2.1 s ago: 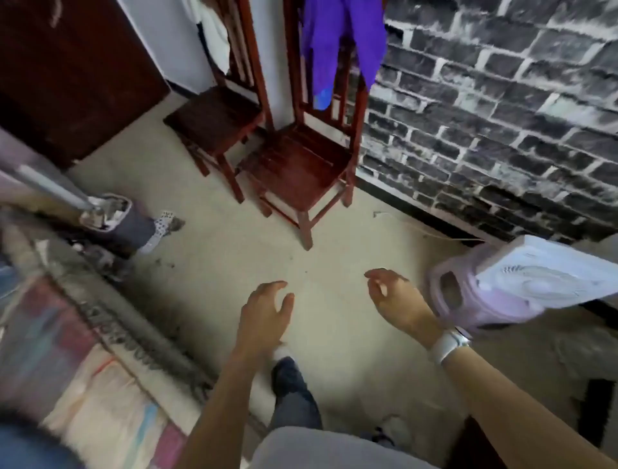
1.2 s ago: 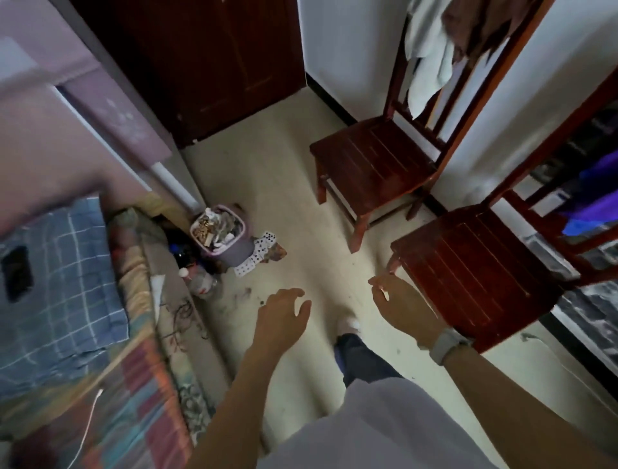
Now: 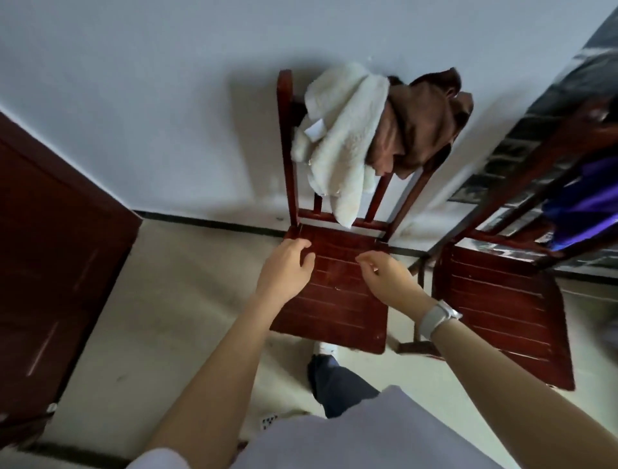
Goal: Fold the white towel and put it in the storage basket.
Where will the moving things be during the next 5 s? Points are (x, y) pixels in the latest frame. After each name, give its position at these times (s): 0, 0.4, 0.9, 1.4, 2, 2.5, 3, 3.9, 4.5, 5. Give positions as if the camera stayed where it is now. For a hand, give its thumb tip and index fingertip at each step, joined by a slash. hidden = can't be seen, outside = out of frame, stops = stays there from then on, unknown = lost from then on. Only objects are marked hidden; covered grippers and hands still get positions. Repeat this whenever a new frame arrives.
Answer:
white towel: (340, 135) (353, 121) (329, 65) (240, 117) (280, 186) (312, 267) (340, 238) (387, 261) (371, 282) (373, 276)
left hand: (311, 250)/(309, 239) (353, 97)/(344, 82) outside (214, 36)/(215, 31) (255, 149)/(260, 152) (277, 228)/(285, 225) (295, 196)/(291, 190) (365, 220)/(364, 223) (340, 238)/(334, 238) (330, 254)/(330, 245)
right hand: (362, 261)/(353, 258) (386, 107)/(380, 99) (363, 82)/(385, 37) (257, 68)/(273, 88) (304, 163)/(306, 181) (342, 261)/(351, 260) (369, 263)/(368, 268) (419, 267)/(424, 267) (422, 274)/(416, 275) (439, 262)/(434, 253)

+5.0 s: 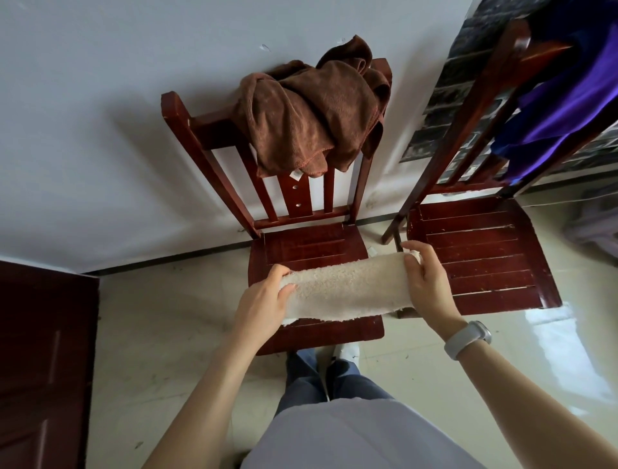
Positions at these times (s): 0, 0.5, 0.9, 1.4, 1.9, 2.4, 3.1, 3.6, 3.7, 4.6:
white towel: (346, 289) (330, 295) (342, 290) (325, 316) (310, 271) stops
left hand: (293, 281)/(291, 270) (283, 285)/(275, 271) (266, 304)/(271, 298) (253, 291)/(253, 288) (261, 257)/(255, 253) (276, 314)/(270, 320) (262, 321)/(261, 317) (265, 325)/(263, 326) (266, 324)/(264, 325) (254, 315)/(255, 314)
right hand: (407, 253)/(399, 244) (399, 276)/(383, 267) (414, 287)/(405, 274) (388, 287)/(390, 282) (362, 250)/(364, 239) (364, 301)/(365, 308) (364, 315)/(365, 317) (360, 319)/(362, 321) (357, 317)/(360, 318) (367, 309)/(368, 309)

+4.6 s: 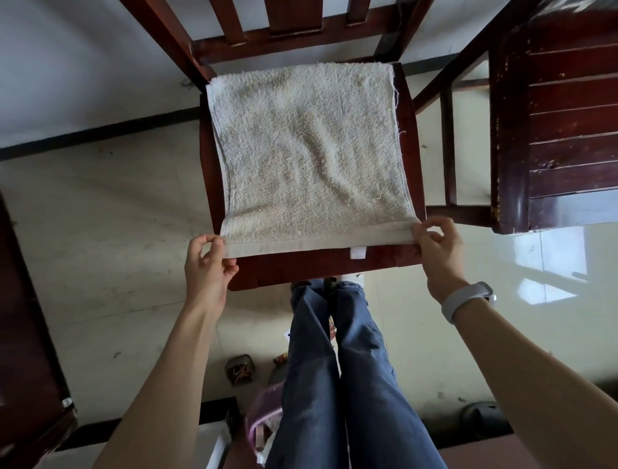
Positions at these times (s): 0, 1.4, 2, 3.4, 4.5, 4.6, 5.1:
white towel: (311, 160) (367, 317) (313, 200) (314, 204) (307, 205) (307, 204) (312, 204)
left hand: (219, 238)/(220, 238) (151, 278)/(151, 314) (193, 126)/(194, 133) (227, 248)/(225, 248) (286, 192)/(272, 163) (276, 194)/(256, 164) (285, 227)/(269, 198)
right hand: (416, 226)/(422, 227) (563, 242)/(569, 258) (417, 94)/(416, 98) (413, 228)/(402, 224) (319, 190)/(313, 162) (339, 189)/(335, 160) (392, 196)/(397, 200)

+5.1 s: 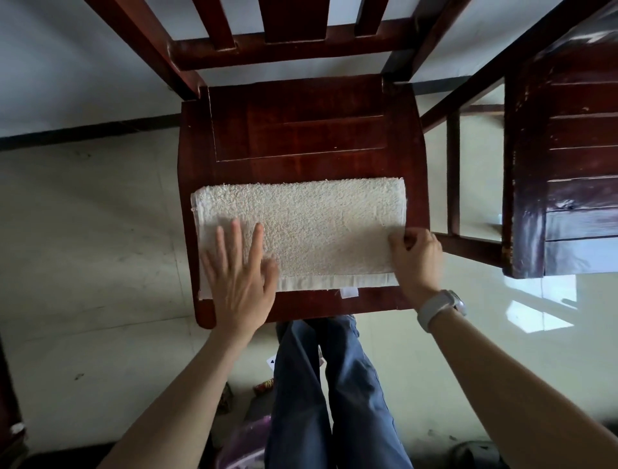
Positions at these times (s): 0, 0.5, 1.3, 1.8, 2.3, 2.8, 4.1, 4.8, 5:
white towel: (304, 234) (299, 239) (226, 251) (213, 252) (241, 240) (245, 242) hidden hidden hidden
left hand: (272, 260)/(255, 224) (268, 266)/(255, 234) (199, 272)/(207, 269) (209, 263)/(192, 236) (238, 251)/(213, 224) (212, 228)/(202, 228) outside outside outside
right hand: (395, 229)/(401, 233) (389, 232)/(388, 235) (221, 186)/(227, 174) (252, 217)/(230, 195) (252, 239)/(240, 207) (285, 228)/(293, 227) outside outside outside

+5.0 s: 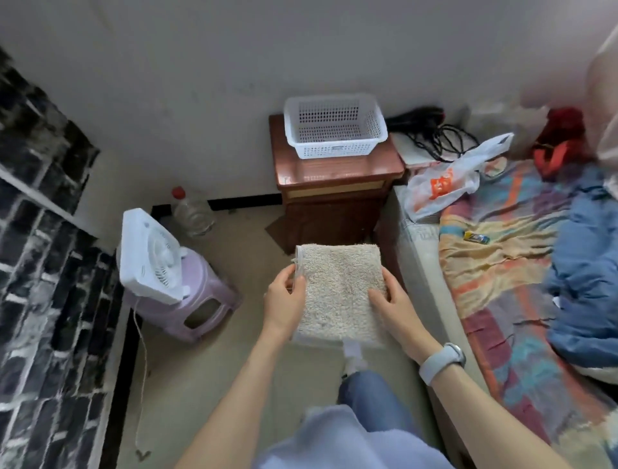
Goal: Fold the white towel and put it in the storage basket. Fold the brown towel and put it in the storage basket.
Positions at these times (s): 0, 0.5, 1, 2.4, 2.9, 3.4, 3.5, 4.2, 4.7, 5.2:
white towel: (337, 293) (340, 120) (324, 112) (322, 96) hidden hidden hidden hidden hidden hidden
left hand: (301, 273)/(294, 261) (313, 119)/(306, 120) (302, 114)/(297, 114) (285, 113)/(277, 110) (225, 301)/(200, 311) outside outside unknown
right hand: (367, 287)/(368, 261) (358, 124)/(359, 112) (338, 118)/(342, 113) (304, 108)/(299, 112) (237, 240)/(243, 244) outside outside unknown

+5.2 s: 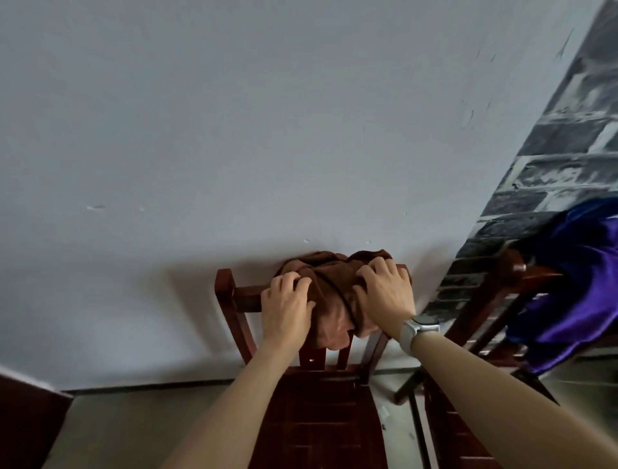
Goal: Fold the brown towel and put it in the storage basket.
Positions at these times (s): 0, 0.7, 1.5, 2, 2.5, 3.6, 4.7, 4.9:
brown towel: (330, 302) (309, 322) (290, 346) (268, 456) (303, 414) (364, 465) outside (377, 465)
brown towel: (381, 268) (381, 268) (358, 270) (346, 289) (350, 309) stops
left hand: (314, 296)/(307, 275) (261, 289)/(270, 284) (243, 345)/(246, 329) (270, 374)/(273, 373) (295, 380)/(292, 373) (337, 442)/(355, 406) (284, 445)/(296, 424) (283, 458)/(302, 431)
right hand: (354, 283)/(359, 272) (340, 296)/(341, 257) (357, 286)/(357, 257) (372, 284)/(366, 277) (368, 369)/(366, 357) (437, 415)/(426, 418) (469, 432)/(463, 423) (475, 449)/(465, 445)

